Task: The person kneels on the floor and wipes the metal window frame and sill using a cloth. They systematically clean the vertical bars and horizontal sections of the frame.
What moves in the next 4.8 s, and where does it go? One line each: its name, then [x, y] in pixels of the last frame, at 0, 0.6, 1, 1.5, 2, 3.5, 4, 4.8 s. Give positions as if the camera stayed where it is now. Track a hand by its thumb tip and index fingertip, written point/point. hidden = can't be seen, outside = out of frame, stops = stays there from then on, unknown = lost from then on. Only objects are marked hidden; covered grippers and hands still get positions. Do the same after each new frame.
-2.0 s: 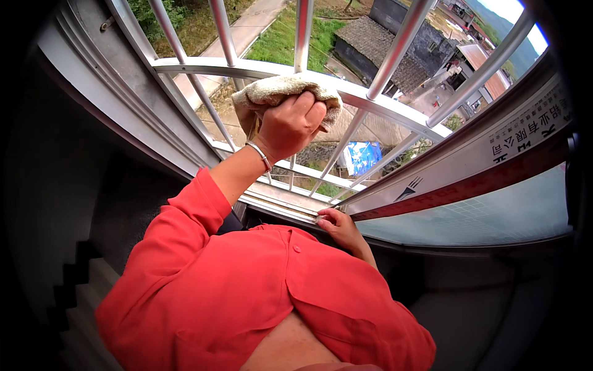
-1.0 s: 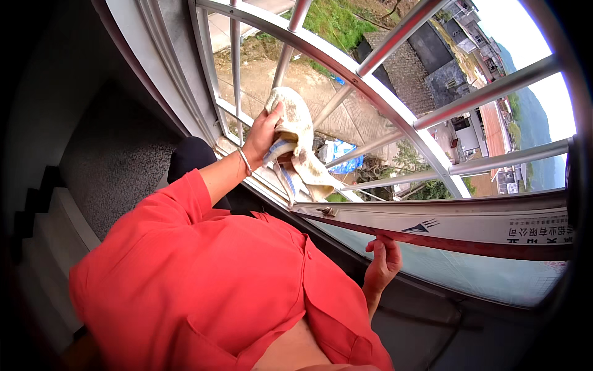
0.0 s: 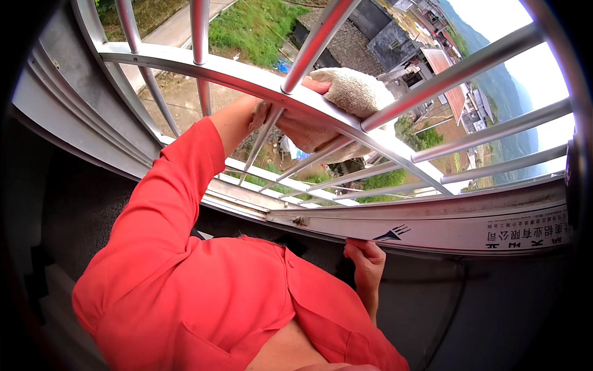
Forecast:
beige towel cloth: [338, 104] [254, 90] [194, 147] [191, 76] [214, 57] [145, 60] [152, 65] [153, 119]
left hand: [317, 67]/[335, 67] [219, 79]/[251, 68] [153, 128]/[189, 116] [159, 65]/[182, 47] [165, 56]/[198, 45] [91, 66]/[138, 34] [100, 57]/[132, 36] [137, 112]/[153, 108]
right hand: [349, 247]/[349, 240] [349, 242]/[349, 234] [351, 240]/[351, 232] [351, 239]/[351, 231] [350, 237]/[350, 232] [347, 234]/[348, 229] [346, 237]/[346, 230] [248, 187]/[244, 180]

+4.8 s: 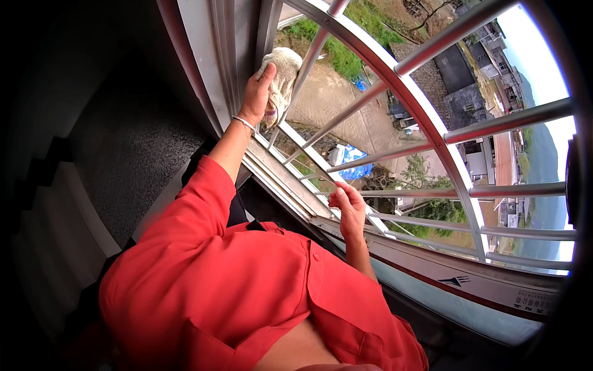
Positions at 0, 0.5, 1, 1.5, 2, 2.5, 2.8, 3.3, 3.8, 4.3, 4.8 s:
beige towel cloth: [279, 82] [292, 68] [329, 75] [282, 119] [369, 88] [361, 88] [337, 116] [313, 134] [400, 140] [333, 161] [365, 183]
left hand: [269, 66]/[281, 72] [269, 50]/[292, 50] [305, 40]/[320, 36] [284, 122]/[278, 118] [371, 103]/[366, 77] [366, 104]/[372, 93] [344, 135]/[348, 122] [320, 152]/[319, 128] [407, 162]/[418, 147] [339, 174]/[347, 166] [367, 203]/[378, 196]
right hand: [338, 191]/[335, 182] [300, 151]/[301, 142] [305, 200]/[301, 195] [312, 224]/[310, 219] [313, 237]/[311, 230] [312, 253]/[311, 246] [313, 255]/[312, 247] [315, 263]/[315, 254] [321, 263]/[319, 257] [315, 276]/[314, 270] [317, 280]/[319, 274]

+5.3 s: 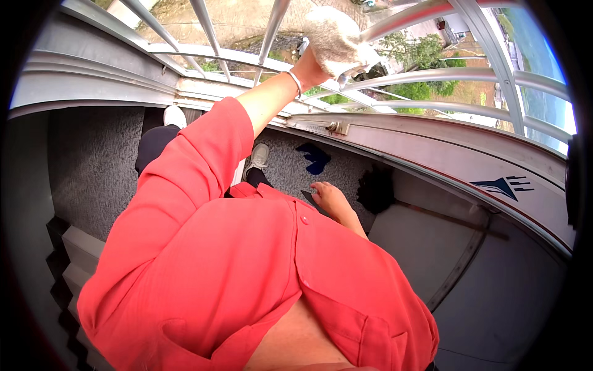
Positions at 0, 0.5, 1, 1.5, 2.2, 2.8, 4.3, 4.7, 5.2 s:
beige towel cloth: [335, 41] [298, 73] [396, 70] [372, 74] [304, 99] [268, 98] [297, 141] [293, 147] [292, 143]
left hand: [355, 69]/[358, 53] [304, 84]/[302, 74] [401, 101]/[413, 91] [374, 93]/[380, 90] [300, 121]/[306, 106] [307, 133]/[305, 110] [183, 202]/[178, 201] [192, 193]/[176, 202] [187, 190]/[174, 187]
right hand: [314, 196]/[313, 188] [310, 199]/[309, 190] [316, 194]/[316, 185] [315, 200]/[315, 191] [326, 195]/[324, 187] [296, 135]/[307, 105] [319, 137]/[327, 120] [324, 147]/[329, 133] [322, 142]/[332, 129]

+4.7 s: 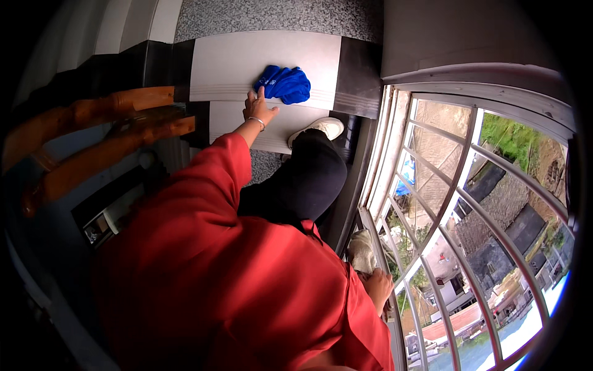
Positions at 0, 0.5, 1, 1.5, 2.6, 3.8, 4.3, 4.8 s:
beige towel cloth: [361, 252] [362, 247] [369, 231] [378, 223] [359, 47] [351, 61] [351, 160] [349, 85]
bright blue cloth: [284, 84] [289, 83] [203, 69] [244, 71] [275, 64] stops
left hand: [277, 109]/[262, 86] [275, 95]/[276, 77] [200, 79]/[186, 73] [250, 83]/[239, 75] [275, 84]/[267, 71] stops
right hand: [362, 277]/[373, 277] [366, 273]/[376, 277] [375, 260]/[384, 260] [382, 254]/[390, 255] [362, 73]/[371, 56] [339, 74]/[345, 60] [345, 146]/[351, 134] [334, 104]/[338, 92]

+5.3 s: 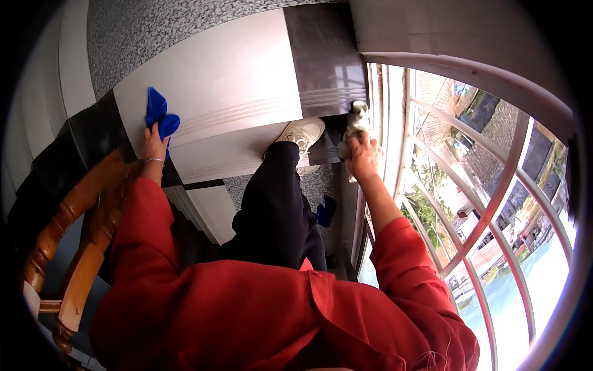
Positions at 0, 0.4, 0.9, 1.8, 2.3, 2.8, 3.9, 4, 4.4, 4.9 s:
beige towel cloth: [357, 133] [356, 193] [381, 234] [379, 239] [382, 234] [373, 297] [299, 314] [300, 303] [301, 301] [303, 308]
bright blue cloth: [160, 118] [156, 142] [205, 174] hidden hidden hidden hidden hidden hidden hidden
left hand: [166, 137]/[156, 123] [172, 130]/[163, 116] [278, 83]/[291, 52] [272, 76]/[283, 43] [288, 29]/[283, 14] [311, 49]/[305, 52] [308, 315]/[311, 308] [318, 311]/[318, 307] [320, 330]/[316, 329] [364, 304]/[354, 302]
right hand: [349, 160]/[351, 142] [348, 206]/[355, 188] [369, 238]/[384, 227] [384, 234]/[394, 234] [386, 227]/[399, 231] [341, 322]/[361, 317] [287, 320]/[302, 327] [283, 311]/[298, 318] [282, 284]/[300, 279] [277, 313]/[288, 308]

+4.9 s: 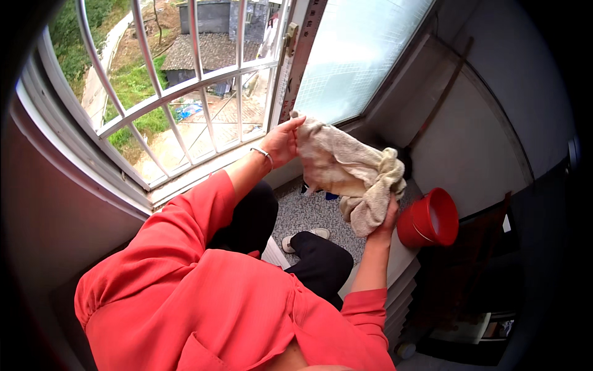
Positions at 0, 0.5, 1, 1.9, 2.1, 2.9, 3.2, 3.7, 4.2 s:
beige towel cloth: [352, 172] [297, 142] [189, 132] [205, 114] [209, 116] [215, 151] [215, 184] [221, 114] [226, 139]
left hand: [305, 117]/[316, 125] [306, 149]/[317, 134] [178, 128]/[187, 115] [208, 108]/[206, 102] [211, 108]/[209, 101] [221, 146]/[219, 141] [222, 185]/[220, 178] [228, 116]/[224, 103] [224, 130]/[224, 126]
right hand: [391, 190]/[381, 181] [317, 156]/[327, 134] [313, 233]/[314, 225] [297, 256]/[298, 249] [296, 265]/[297, 259] [294, 268]/[295, 262] [294, 268]/[296, 263] [298, 275]/[300, 269] [298, 273]/[298, 268]

